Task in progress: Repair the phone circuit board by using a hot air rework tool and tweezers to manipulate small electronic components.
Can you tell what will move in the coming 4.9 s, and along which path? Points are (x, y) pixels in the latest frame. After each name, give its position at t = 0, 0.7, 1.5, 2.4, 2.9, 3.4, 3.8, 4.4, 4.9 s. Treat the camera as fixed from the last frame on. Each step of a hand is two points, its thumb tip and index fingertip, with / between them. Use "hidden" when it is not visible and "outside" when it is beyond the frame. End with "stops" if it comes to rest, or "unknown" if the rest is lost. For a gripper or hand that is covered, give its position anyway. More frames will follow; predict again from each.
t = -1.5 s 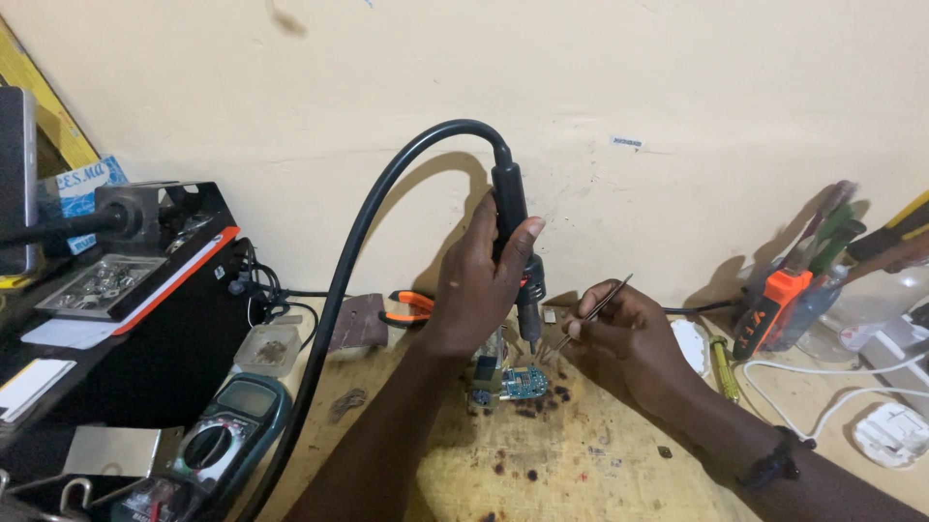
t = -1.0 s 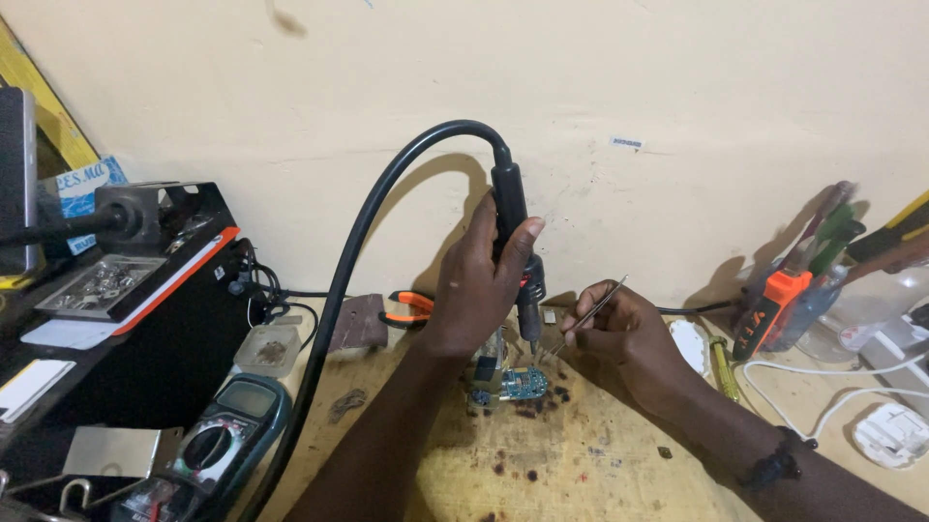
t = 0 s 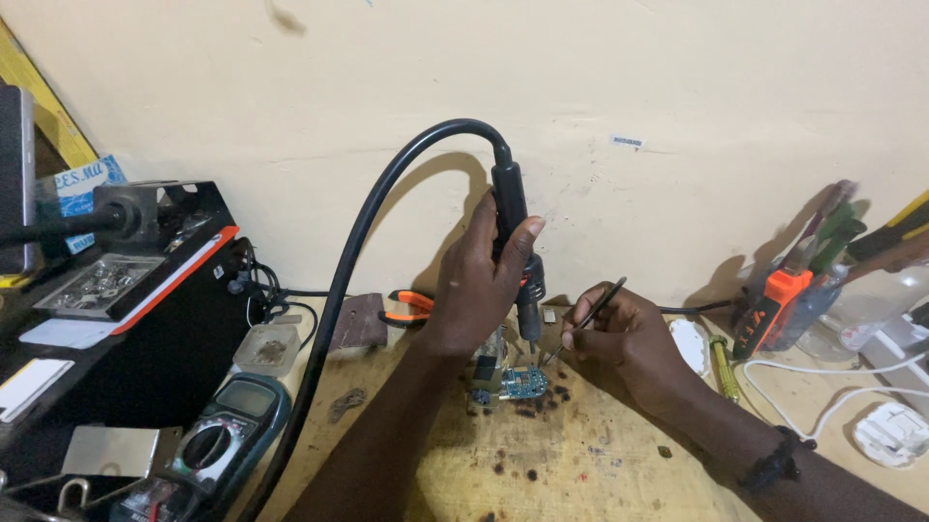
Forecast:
thin metal tweezers: (585, 320) (582, 323) (582, 323) (581, 324) (581, 323) (585, 321) (585, 320) (595, 303) (595, 304)
right hand: (560, 344)/(566, 318) (553, 343)/(564, 322) (551, 348)/(562, 324) (553, 344)/(566, 323) (555, 343)/(566, 326) (552, 341)/(563, 322) (556, 343)/(564, 325) (572, 326)/(574, 310) (584, 325)/(583, 304)

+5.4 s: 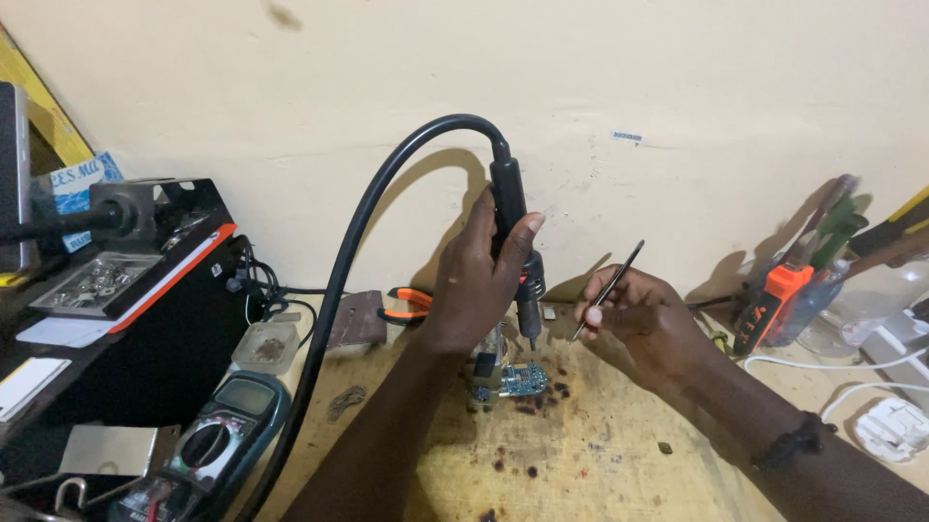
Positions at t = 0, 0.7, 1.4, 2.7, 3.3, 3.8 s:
thin metal tweezers: (608, 290) (587, 310) (585, 314) (583, 318) stops
right hand: (581, 313)/(583, 292) (552, 337)/(564, 311) (546, 344)/(557, 316) (546, 346)/(556, 324) (542, 355)/(554, 330) (541, 354)/(555, 330)

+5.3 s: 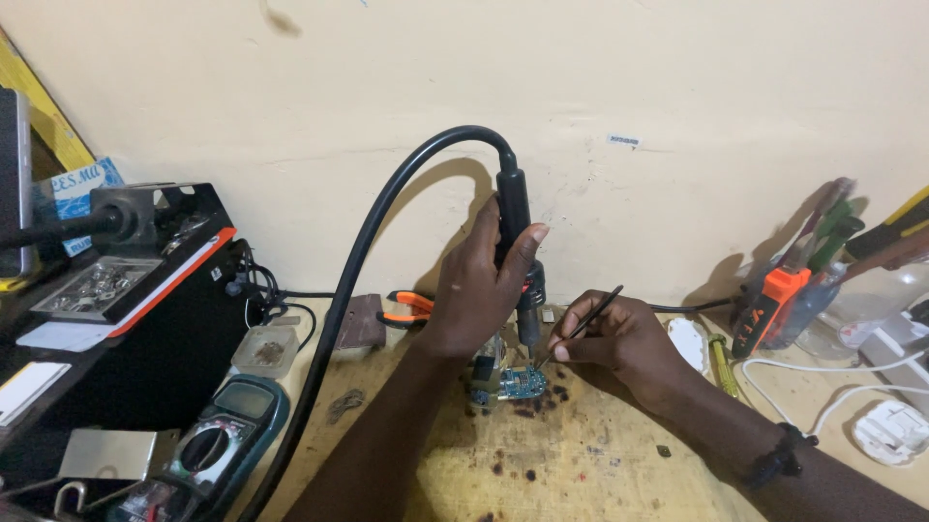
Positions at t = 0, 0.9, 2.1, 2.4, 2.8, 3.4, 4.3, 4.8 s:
black hot air rework gun: (521, 257) (521, 256) (516, 252) (489, 229) (442, 202) (458, 206) (468, 224) (499, 257)
thin metal tweezers: (582, 325) (581, 325) (577, 332) (580, 329) (581, 330) (575, 337) (625, 290) (592, 314)
left hand: (546, 227)/(517, 194) (549, 231)/(518, 195) (543, 225)/(510, 191) (503, 202)/(472, 182) (446, 184)/(405, 176) (464, 190)/(422, 180) (469, 196)/(440, 181) (511, 213)/(498, 198)
right hand: (539, 354)/(550, 332) (536, 353)/(550, 329) (541, 364)/(548, 338) (541, 361)/(550, 338) (550, 372)/(556, 354) (545, 379)/(550, 361) (598, 314)/(602, 292) (562, 338)/(569, 314)

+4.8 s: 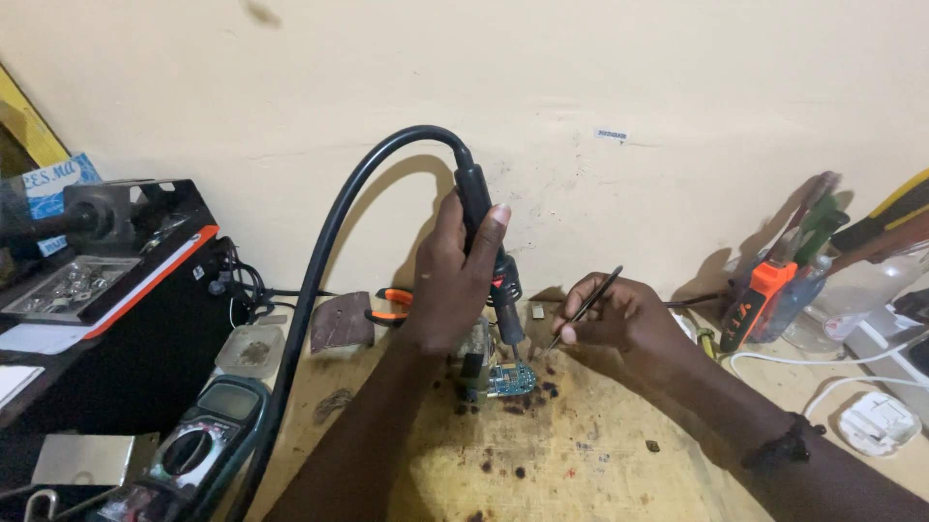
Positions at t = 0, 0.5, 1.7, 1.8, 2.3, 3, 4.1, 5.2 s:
left hand: (502, 210)/(489, 195) (515, 224)/(497, 200) stops
right hand: (553, 334)/(561, 311) (537, 341)/(547, 321) (536, 348)/(546, 325) stops

